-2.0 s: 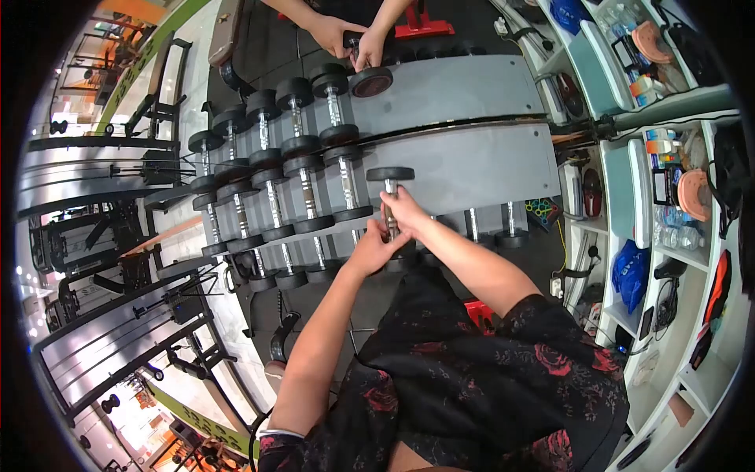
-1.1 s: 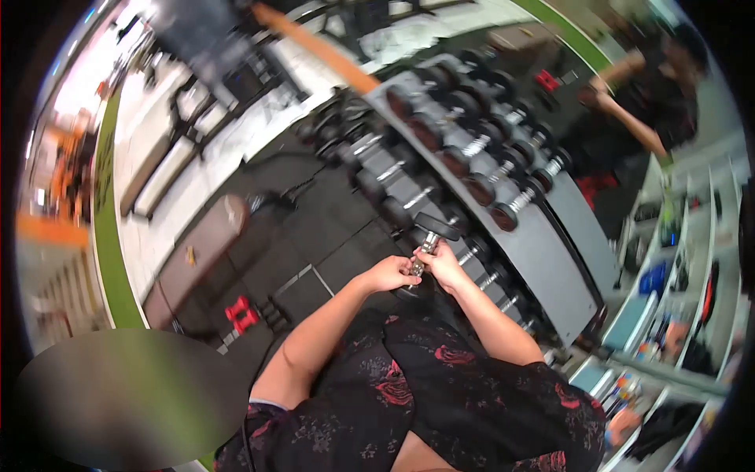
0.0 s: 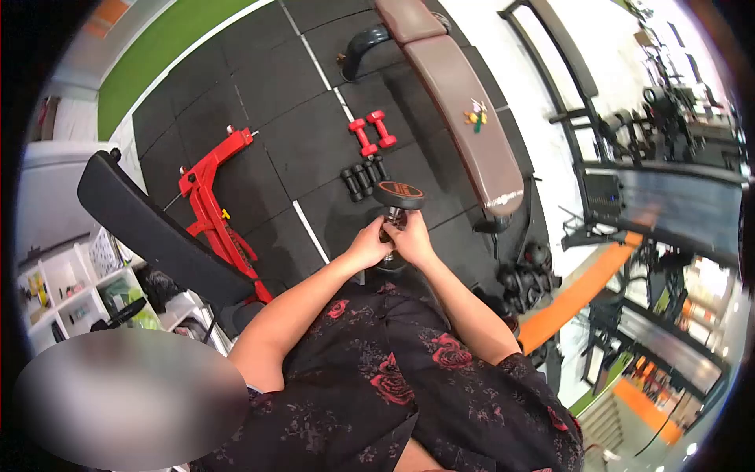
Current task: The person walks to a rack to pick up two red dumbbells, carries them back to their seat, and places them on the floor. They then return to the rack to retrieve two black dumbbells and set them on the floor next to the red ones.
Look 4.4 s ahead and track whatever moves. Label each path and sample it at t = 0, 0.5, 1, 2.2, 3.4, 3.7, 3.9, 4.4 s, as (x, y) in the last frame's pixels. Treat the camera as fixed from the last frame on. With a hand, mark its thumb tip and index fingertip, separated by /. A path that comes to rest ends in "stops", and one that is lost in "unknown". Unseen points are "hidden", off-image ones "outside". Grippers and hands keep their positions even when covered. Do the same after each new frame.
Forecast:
black dumbbell with tarnished chrome handle: (395, 227) (349, 151) (337, 144) (345, 148) (343, 140) stops
left hand: (396, 242)/(391, 221) (352, 149)/(350, 146) (341, 140)/(336, 139) (351, 145)/(343, 144) (396, 83)/(395, 79) (407, 99)/(409, 95) (426, 151)/(432, 145) (511, 283)/(516, 276)
right hand: (388, 226)/(397, 207) (346, 144)/(346, 130) (350, 140)/(348, 135) (362, 146)/(361, 146) (419, 79)/(415, 75) (432, 115)/(432, 110) (443, 161)/(448, 154) (515, 306)/(521, 299)

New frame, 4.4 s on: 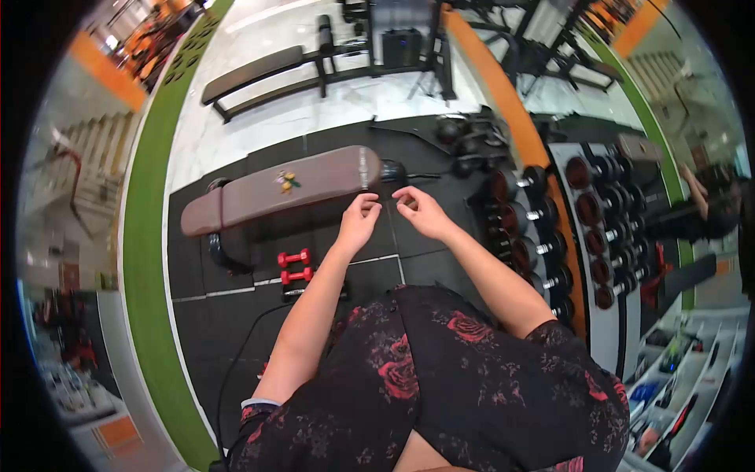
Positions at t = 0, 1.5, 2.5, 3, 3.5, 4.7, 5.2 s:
black dumbbell with shiny chrome handle: hidden (617, 291) (617, 291) (607, 291) (609, 298) (596, 293) (532, 252)
left hand: (378, 207)/(376, 198) (556, 240)/(558, 239) (612, 279)/(610, 274) (609, 281)/(608, 275) (613, 290)/(609, 283) (582, 307)/(578, 300) (538, 273)/(528, 266)
right hand: (399, 207)/(395, 198) (579, 280)/(581, 276) (615, 292)/(614, 295) (614, 281)/(609, 282) (616, 291)/(611, 293) (593, 290)/(595, 287) (529, 246)/(531, 238)

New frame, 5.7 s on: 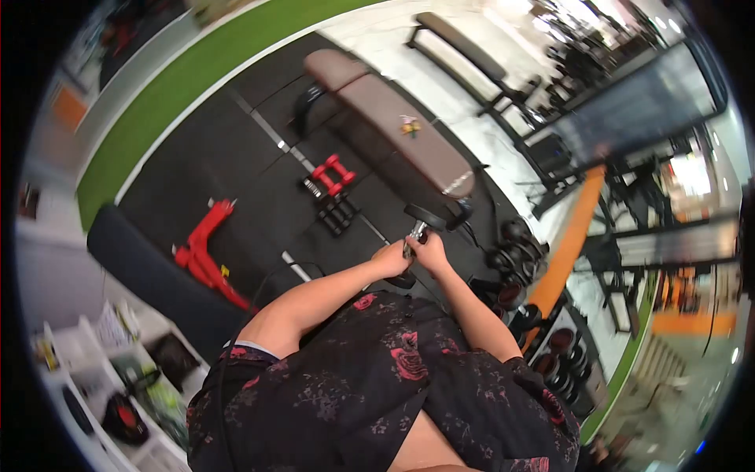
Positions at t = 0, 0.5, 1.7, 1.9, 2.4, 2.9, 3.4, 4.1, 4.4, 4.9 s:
black dumbbell with shiny chrome handle: (413, 245) (344, 208) (300, 204) (303, 211) (305, 206) (308, 209) (307, 206) (304, 188) (304, 188) hidden
left hand: (412, 259)/(404, 249) (351, 213)/(335, 200) (306, 201)/(302, 203) (308, 206)/(303, 208) (309, 202)/(306, 203) (311, 206)/(307, 207) (310, 207)/(300, 206) (316, 133)/(312, 135) (316, 144)/(315, 141) (353, 176)/(353, 166)
right hand: (408, 238)/(414, 234) (336, 205)/(337, 194) (309, 211)/(313, 206) (309, 211)/(319, 213) (309, 208)/(313, 214) (311, 210)/(315, 215) (326, 209)/(333, 207) (335, 127)/(339, 122) (326, 141)/(330, 138) (364, 173)/(372, 167)

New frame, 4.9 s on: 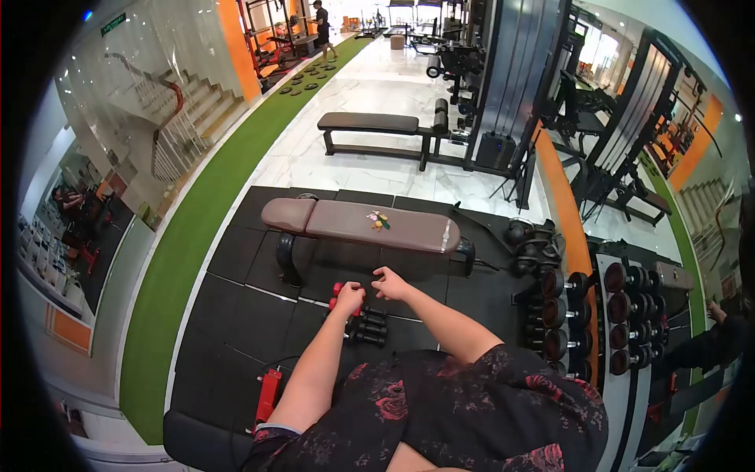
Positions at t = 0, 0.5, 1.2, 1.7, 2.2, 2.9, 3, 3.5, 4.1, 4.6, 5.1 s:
black dumbbell with worn chrome handle: (631, 360) (631, 360) (631, 360) (631, 360) (631, 360) (631, 360) (631, 360) (631, 360) (629, 368) (610, 323) (489, 323)
left hand: (363, 291)/(358, 283) (450, 309)/(445, 303) (516, 316)/(516, 307) (533, 289)/(534, 281) (591, 338)/(594, 330) (623, 359)/(627, 350) (624, 360)/(632, 351) (622, 362)/(630, 358) (623, 370)/(627, 362) (609, 339)/(601, 334) (496, 335)/(486, 332)
right hand: (371, 283)/(373, 274) (467, 315)/(469, 303) (537, 313)/(538, 306) (568, 321)/(570, 320) (611, 364)/(612, 364) (626, 363)/(625, 368) (628, 361)/(624, 367) (630, 355)/(626, 357) (625, 365)/(622, 369) (610, 314)/(608, 316) (484, 315)/(487, 314)

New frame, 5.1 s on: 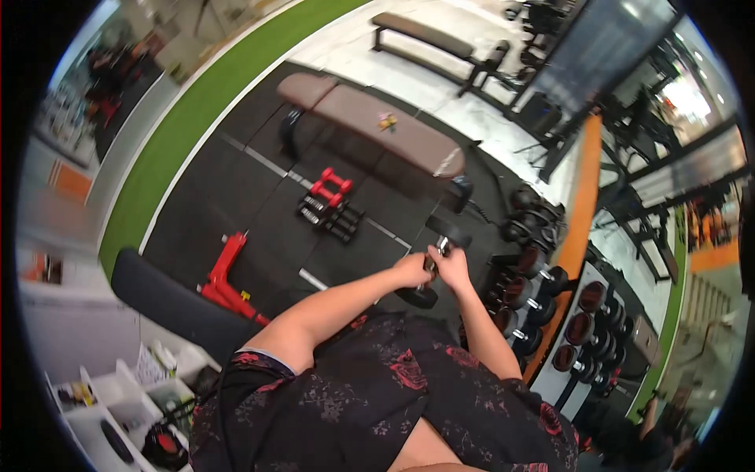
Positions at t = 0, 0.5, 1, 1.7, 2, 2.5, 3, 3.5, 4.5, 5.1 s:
black dumbbell with worn chrome handle: (433, 260) (300, 220) (284, 212) (303, 234) (306, 234) (307, 231) (306, 230) (304, 229) (304, 229) hidden
left hand: (434, 276)/(428, 268) (309, 220)/(310, 215) (286, 210)/(286, 212) (307, 234)/(307, 237) (309, 233)/(310, 235) (311, 231)/(310, 235) (305, 234)/(304, 231) (294, 217)/(295, 215) (278, 152)/(282, 147) (433, 179)/(438, 174)
right hand: (430, 248)/(436, 249) (301, 216)/(296, 205) (291, 219)/(288, 212) (304, 241)/(307, 236) (307, 239)/(309, 234) (312, 236)/(311, 231) (315, 226)/(313, 224) (318, 192)/(316, 192) (316, 138)/(318, 136) (462, 191)/(463, 184)

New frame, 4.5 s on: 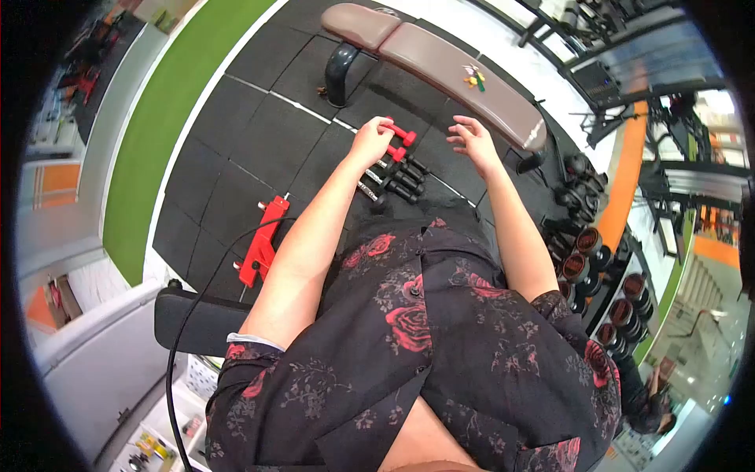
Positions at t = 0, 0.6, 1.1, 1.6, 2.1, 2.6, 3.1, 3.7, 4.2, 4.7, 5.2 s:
black dumbbell with bright chrome handle: hidden (612, 339) (612, 339) (612, 339) (612, 339) (612, 339) (612, 339) (609, 337) (608, 336) (601, 338) (603, 299)
left hand: (389, 131)/(390, 122) (577, 201)/(578, 192) (617, 277)/(615, 273) (626, 300)/(627, 297) (626, 321)/(628, 320) (622, 337)/(625, 336) (615, 341)/(620, 338) (609, 335)/(617, 334) (606, 335)/(614, 328) (600, 343)/(599, 336) (593, 309)/(592, 301)
right hand: (457, 126)/(454, 118) (601, 222)/(600, 213) (619, 289)/(619, 284) (610, 324)/(610, 322) (613, 341)/(613, 339) (615, 347)/(615, 345) (610, 335)/(603, 335) (609, 330)/(604, 330) (607, 331)/(605, 331) (605, 335)/(601, 334) (604, 292)/(604, 292)

